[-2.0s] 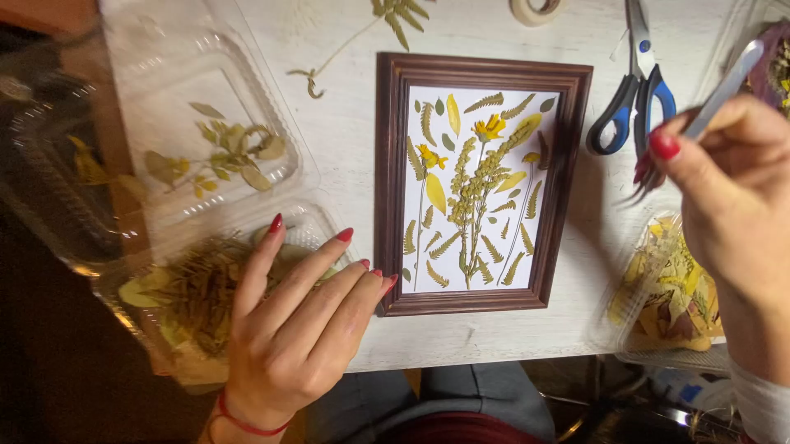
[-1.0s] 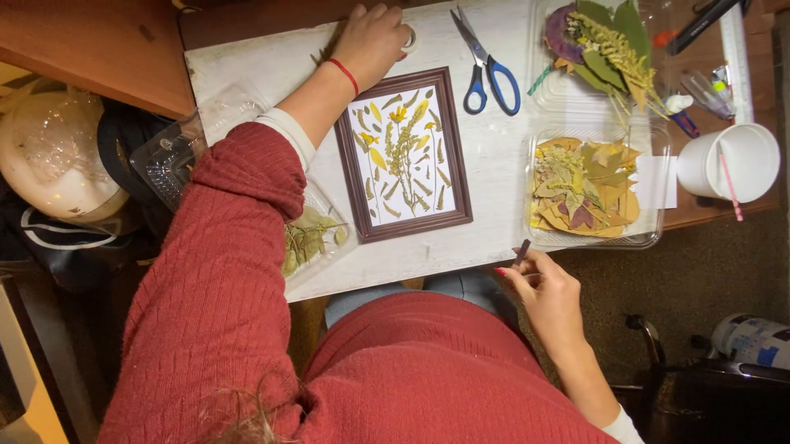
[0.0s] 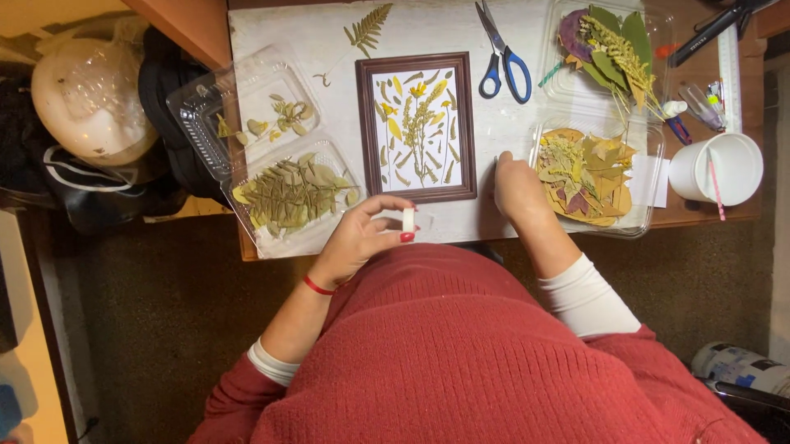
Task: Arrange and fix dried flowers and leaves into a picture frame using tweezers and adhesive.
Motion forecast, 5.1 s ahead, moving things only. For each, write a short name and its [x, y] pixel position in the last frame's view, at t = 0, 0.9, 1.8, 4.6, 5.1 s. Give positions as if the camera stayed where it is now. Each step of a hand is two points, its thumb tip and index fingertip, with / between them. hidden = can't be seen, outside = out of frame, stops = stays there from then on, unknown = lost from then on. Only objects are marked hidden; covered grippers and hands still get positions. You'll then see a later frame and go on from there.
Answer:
small roll of white tape: [409, 223] [412, 219] [408, 221] [400, 209] [394, 206]
left hand: [405, 240]/[410, 208] [421, 237]/[414, 192] [408, 227]/[412, 185] [406, 225]/[395, 192] [401, 221]/[391, 187]
right hand: [505, 180]/[509, 170] [425, 226]/[421, 200] [425, 220]/[425, 211] unknown

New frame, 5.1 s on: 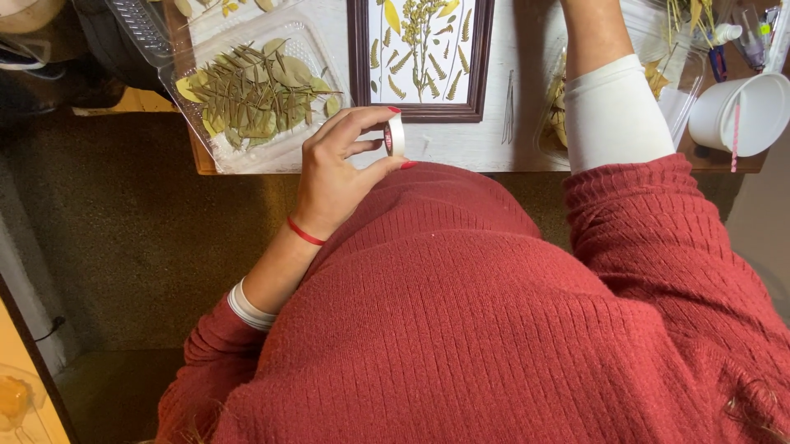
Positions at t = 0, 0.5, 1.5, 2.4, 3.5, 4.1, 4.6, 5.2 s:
small roll of white tape: [394, 136] [389, 135] [427, 184] [433, 189] outside outside outside outside
blue and black handled scissors: hidden hidden [526, 162] [519, 164] outside outside outside outside
left hand: [403, 157]/[394, 111] [400, 154]/[386, 111] [432, 207]/[432, 160] [437, 208]/[437, 166] outside outside outside outside

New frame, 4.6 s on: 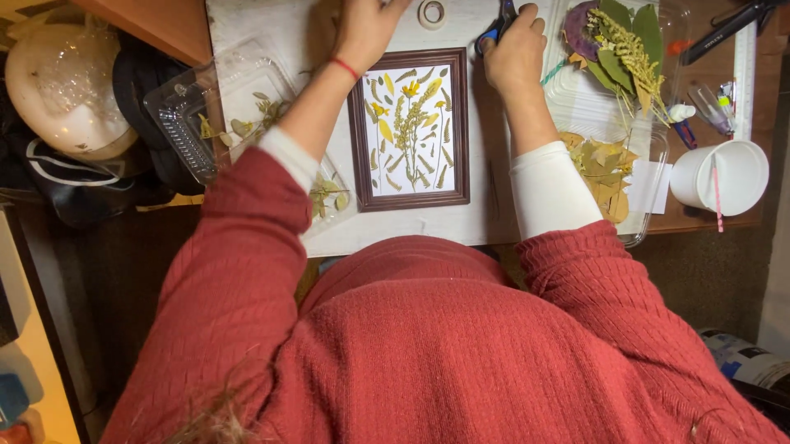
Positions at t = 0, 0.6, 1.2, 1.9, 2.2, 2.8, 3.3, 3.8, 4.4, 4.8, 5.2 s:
blue and black handled scissors: [500, 22] [492, 37] [505, 76] hidden hidden hidden hidden hidden hidden hidden hidden
tiny piece of adhesive tape: hidden hidden [413, 145] [414, 174] hidden hidden hidden hidden hidden hidden hidden
left hand: outside [344, 101]/[348, 76] [389, 219]/[394, 142] [390, 257]/[412, 174] [391, 258]/[412, 179] [388, 253]/[408, 179] [380, 250]/[403, 183] [369, 248]/[402, 184] stops
right hand: [487, 42]/[524, 8] [494, 48]/[524, 12] [442, 134]/[439, 120] [436, 174]/[452, 163] [433, 180]/[446, 173] [430, 180]/[445, 177] [428, 177]/[449, 179] [425, 176]/[452, 179] [423, 176]/[452, 181] [425, 175]/[456, 181] [426, 175]/[460, 185]

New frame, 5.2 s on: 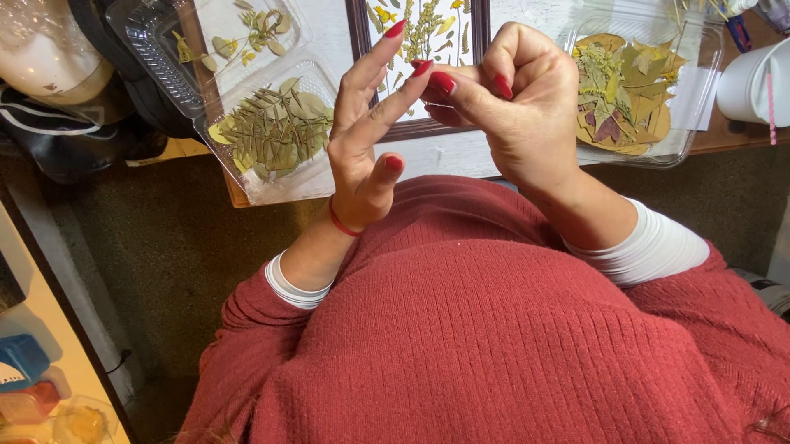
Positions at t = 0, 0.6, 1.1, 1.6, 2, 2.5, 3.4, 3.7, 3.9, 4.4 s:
left hand: [393, 165]/[426, 90] [415, 168]/[428, 74] [394, 165]/[424, 77] [394, 165]/[424, 76] [390, 164]/[421, 81] [389, 163]/[420, 80] [388, 161]/[420, 72] [368, 150]/[418, 88] [382, 111]/[410, 92] [406, 109]/[409, 88]
right hand: [455, 73]/[500, 84] [456, 71]/[500, 88] [451, 68]/[496, 83] [450, 71]/[496, 85] [447, 73]/[491, 87] [446, 71]/[493, 85] [448, 69]/[494, 87] [445, 69]/[495, 83] [442, 77]/[494, 87] [439, 84]/[483, 82]

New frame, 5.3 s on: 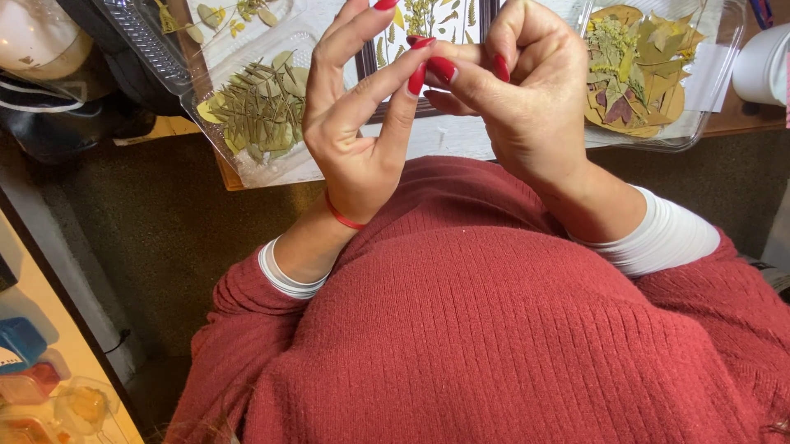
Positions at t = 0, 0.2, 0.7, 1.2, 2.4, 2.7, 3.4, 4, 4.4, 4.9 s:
left hand: [421, 79]/[425, 53] [423, 81]/[425, 53] [420, 80]/[425, 50] [420, 78]/[425, 52] [415, 79]/[419, 57] [417, 76]/[419, 44] stops

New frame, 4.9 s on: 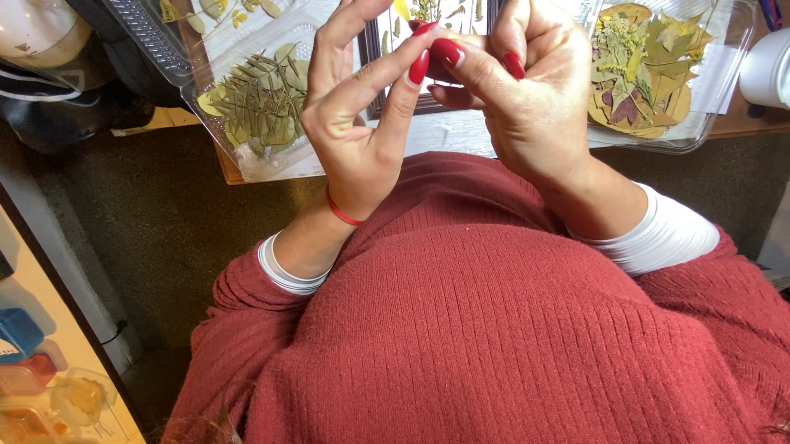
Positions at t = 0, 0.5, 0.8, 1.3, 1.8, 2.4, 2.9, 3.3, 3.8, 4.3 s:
metal tweezers: hidden hidden hidden hidden hidden hidden [537, 77] [537, 77] [524, 3] outside
left hand: [423, 70]/[425, 36] [419, 69]/[424, 34] [420, 70]/[425, 35] [421, 68]/[427, 37] [413, 64]/[420, 44] [408, 59]/[425, 40] [378, 36]/[425, 27] [325, 46]/[360, 19] [319, 17]/outside [335, 1]/outside
right hand: [462, 44]/[505, 70] [462, 45]/[503, 62] [463, 42]/[507, 55] [464, 40]/[511, 66] [460, 46]/[506, 61] [470, 37]/[513, 51] unknown

